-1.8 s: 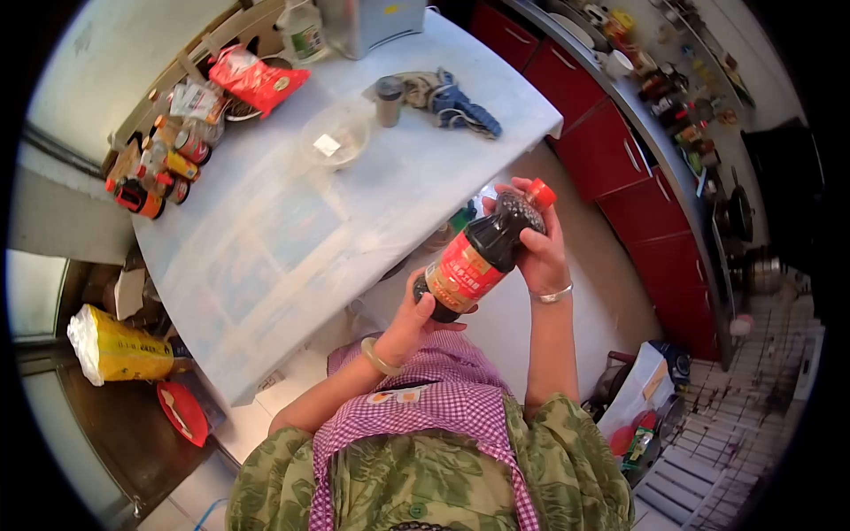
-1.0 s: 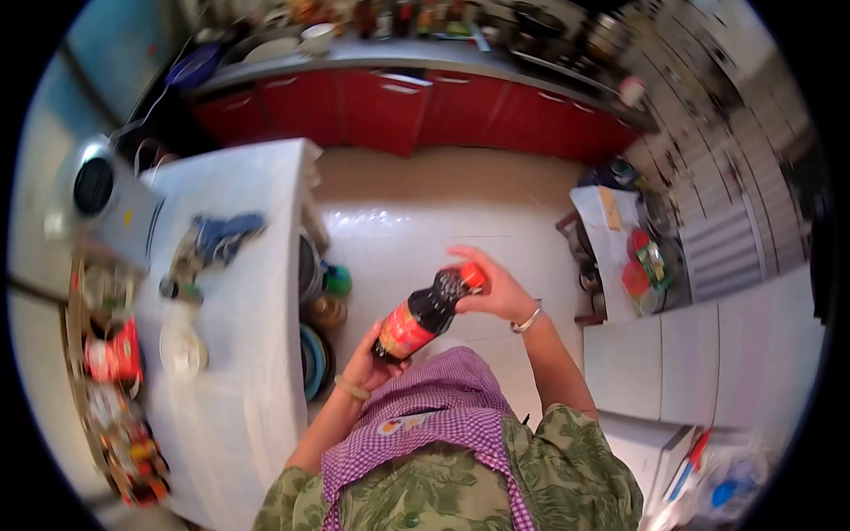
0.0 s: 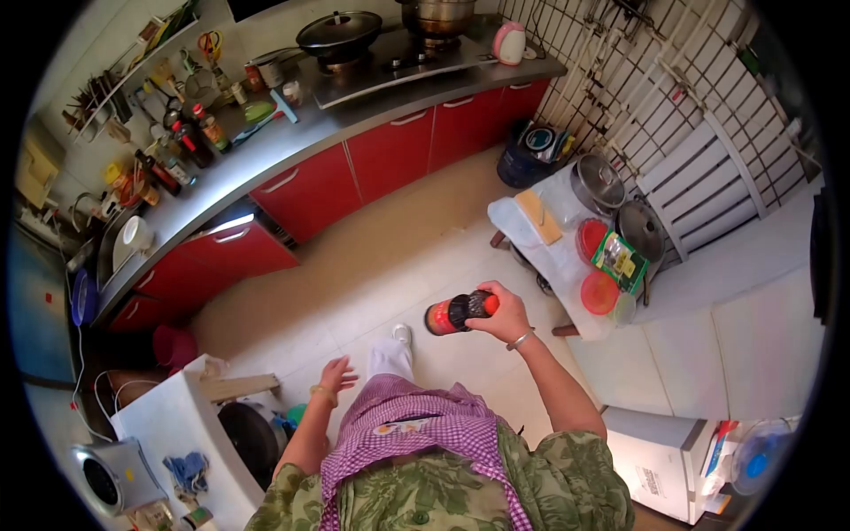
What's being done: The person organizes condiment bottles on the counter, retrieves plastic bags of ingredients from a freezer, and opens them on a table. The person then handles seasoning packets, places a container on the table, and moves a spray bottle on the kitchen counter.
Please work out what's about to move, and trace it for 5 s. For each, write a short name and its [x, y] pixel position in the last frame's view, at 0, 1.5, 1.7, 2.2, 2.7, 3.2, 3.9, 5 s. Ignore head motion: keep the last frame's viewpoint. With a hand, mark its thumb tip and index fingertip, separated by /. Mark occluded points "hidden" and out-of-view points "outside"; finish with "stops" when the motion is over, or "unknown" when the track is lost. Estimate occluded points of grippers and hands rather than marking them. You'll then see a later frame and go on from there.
left hand: [346, 357]/[346, 359] [395, 246]/[399, 257] [397, 264]/[401, 274] [412, 354]/[420, 353] [406, 364]/[409, 364] [371, 365]/[382, 357] [343, 370]/[348, 378] [201, 294]/[203, 297]
right hand: [471, 322]/[483, 291] [521, 173]/[521, 177] [520, 171]/[521, 172] [455, 161]/[455, 161] [413, 182]/[412, 181] [346, 190]/[346, 190] [238, 151]/[238, 152] [203, 114]/[206, 111]

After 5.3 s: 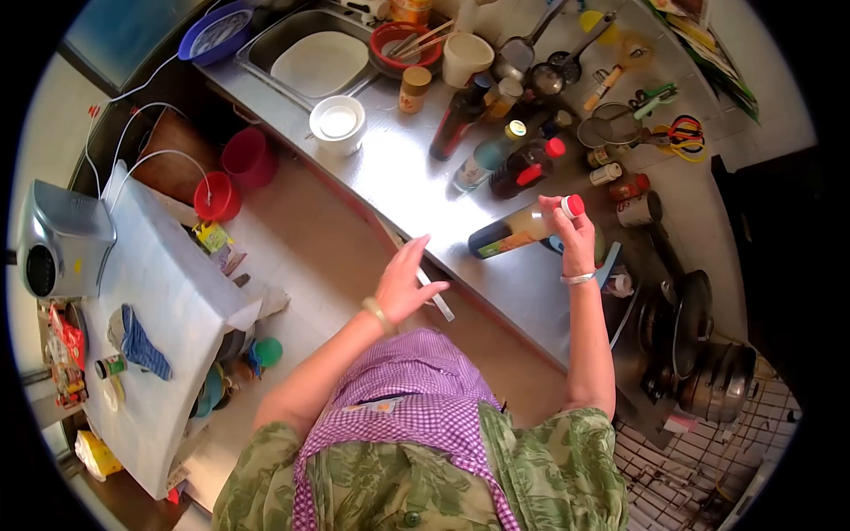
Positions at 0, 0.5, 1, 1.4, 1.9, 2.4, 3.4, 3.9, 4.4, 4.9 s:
slim sauce bottle with red cap and orange-green label: [521, 228] [420, 265] [347, 303] [302, 332] [280, 357] [255, 384] [249, 514] outside [145, 510] [100, 459]
clear bottle with gold cap and pale blue label: [486, 159] [486, 159] [483, 168] [476, 172] [493, 162] [500, 174] [162, 413] [90, 458] [71, 426] [70, 411]
dark bottle with black cap and red label: [458, 119] [458, 119] [458, 119] [458, 119] [452, 127] [458, 137] [134, 394] [85, 450] [74, 429] [71, 409]
left hand: [441, 284]/[424, 238] [441, 288]/[419, 253] [378, 317]/[347, 292] [332, 338]/[302, 322] [306, 364]/[272, 350] [276, 383]/[247, 379] [251, 506]/[244, 512] [203, 526]/outside [144, 503]/[140, 507] [100, 456]/[98, 459]
right hand: [556, 210]/[553, 202] [502, 209]/[507, 192] [499, 128]/[499, 138] [480, 106]/[493, 97] [483, 92]/[488, 92] [487, 107]/[496, 100] [108, 396]/[99, 379] unknown

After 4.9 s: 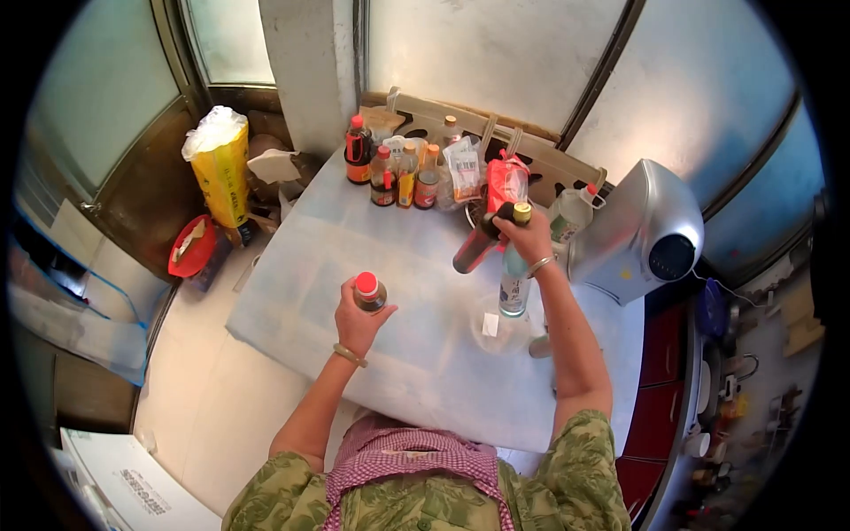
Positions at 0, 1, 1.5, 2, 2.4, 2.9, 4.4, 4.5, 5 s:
slim sauce bottle with red cap and orange-green label: [369, 293] [371, 262] stops
clear bottle with gold cap and pale blue label: [515, 269] [478, 247] [472, 233] [466, 191] stops
dark bottle with black cap and red label: [479, 242] [447, 223] [447, 223] [447, 223] [447, 223] [447, 223] [459, 221] [478, 220] [484, 199]
left hand: [394, 309]/[361, 282] [390, 273]/[367, 246] [340, 259]/[339, 247] [353, 249]/[350, 237] stops
right hand: [499, 218]/[504, 217] [474, 205]/[478, 198] [468, 201]/[478, 194] [504, 244]/[503, 245] [522, 228]/[520, 230] [492, 236]/[504, 222] [452, 215]/[474, 197] [468, 213]/[490, 198] [473, 190]/[495, 179]

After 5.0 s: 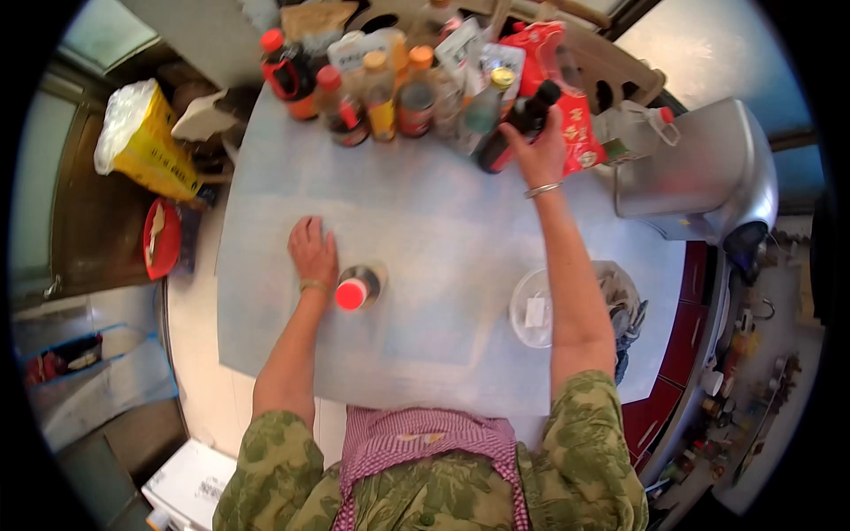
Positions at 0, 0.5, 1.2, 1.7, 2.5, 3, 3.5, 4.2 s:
slim sauce bottle with red cap and orange-green label: [359, 285] [359, 285] [632, 187] [622, 167] stops
spice jar with green label and dark lid: [605, 317] [605, 317] [605, 317] [605, 317] [624, 237] [587, 184] stops
round clear plastic container with white sticker: [541, 309] [541, 309] [541, 309] [541, 309] [541, 309] [541, 309] [541, 302] [519, 346]
left hand: [329, 234]/[317, 218] [329, 234]/[318, 220] [333, 234]/[322, 220] [334, 233]/[324, 218] [333, 233]/[323, 218] [334, 233]/[323, 218] [333, 234]/[323, 219] [343, 251]/[331, 232]
right hand: [504, 126]/[541, 105] [380, 308]/[381, 241] [629, 180]/[649, 174] [629, 183]/[647, 175] [633, 246]/[653, 232] [604, 210]/[626, 192] [557, 326]/[559, 313] [531, 368]/[532, 355]

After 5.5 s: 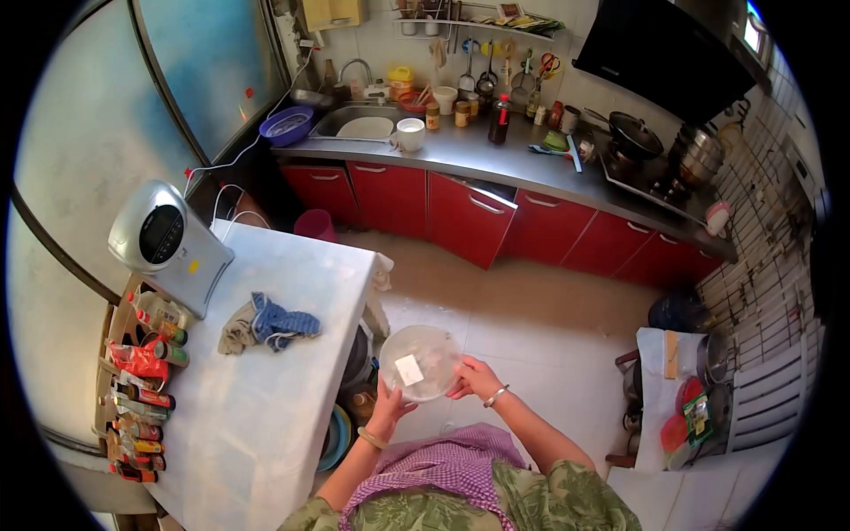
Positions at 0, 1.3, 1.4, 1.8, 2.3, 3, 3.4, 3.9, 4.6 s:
round clear plastic container with white sticker: [420, 364] [451, 138] [451, 135] [449, 132] [449, 132] [449, 132] [449, 132] hidden hidden
dark bottle with red cap and red handle: [499, 119] [499, 119] [499, 119] [499, 119] [485, 141] [329, 250] [203, 312] [179, 332] [178, 326]
left hand: [398, 386]/[391, 373] [395, 220]/[397, 223] [405, 203]/[407, 207] [417, 186]/[418, 191] [423, 195]/[420, 200] [342, 394]/[333, 403] [310, 403]/[291, 426] stops
right hand: [449, 372]/[444, 356] [464, 148]/[468, 154] [466, 147]/[472, 149] [500, 118]/[504, 119] [489, 135]/[490, 136] [334, 239]/[331, 238] [206, 304]/[207, 302] [176, 318]/[178, 319] [282, 332]/[261, 328]

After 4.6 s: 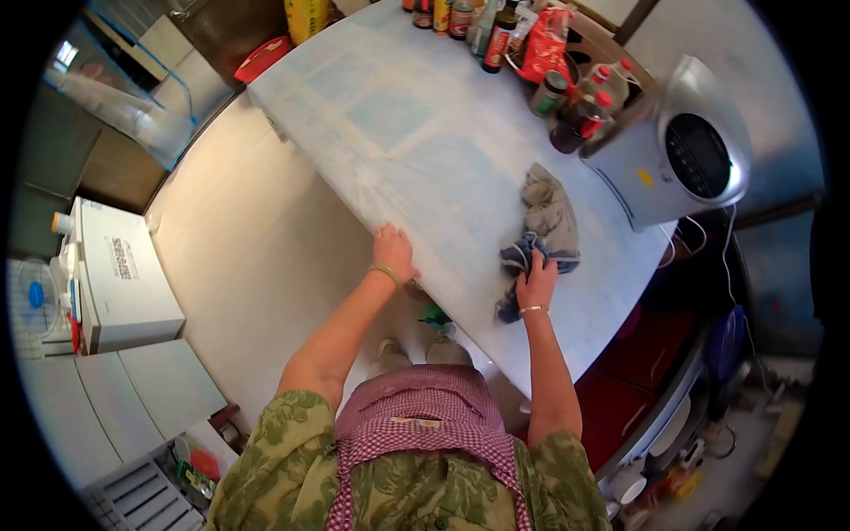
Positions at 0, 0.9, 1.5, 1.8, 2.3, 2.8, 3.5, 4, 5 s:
blue striped cloth: [523, 272] [344, 328] [464, 295] [443, 292] hidden hidden hidden hidden hidden
left hand: [415, 269]/[401, 232] [321, 334]/[340, 314] [292, 387]/[301, 382] [220, 412]/[231, 410] [163, 347]/[170, 344] [120, 333]/[125, 330] [105, 337]/[106, 336] [101, 338]/[103, 338] [68, 334]/[67, 347]
right hand: [520, 274]/[537, 250] [342, 342]/[353, 320] [471, 280]/[489, 255] [331, 299]/[334, 289] [222, 265]/[227, 260] [135, 230]/[140, 228] [96, 291]/[99, 291] [62, 336]/[60, 331] [64, 336]/[60, 335]

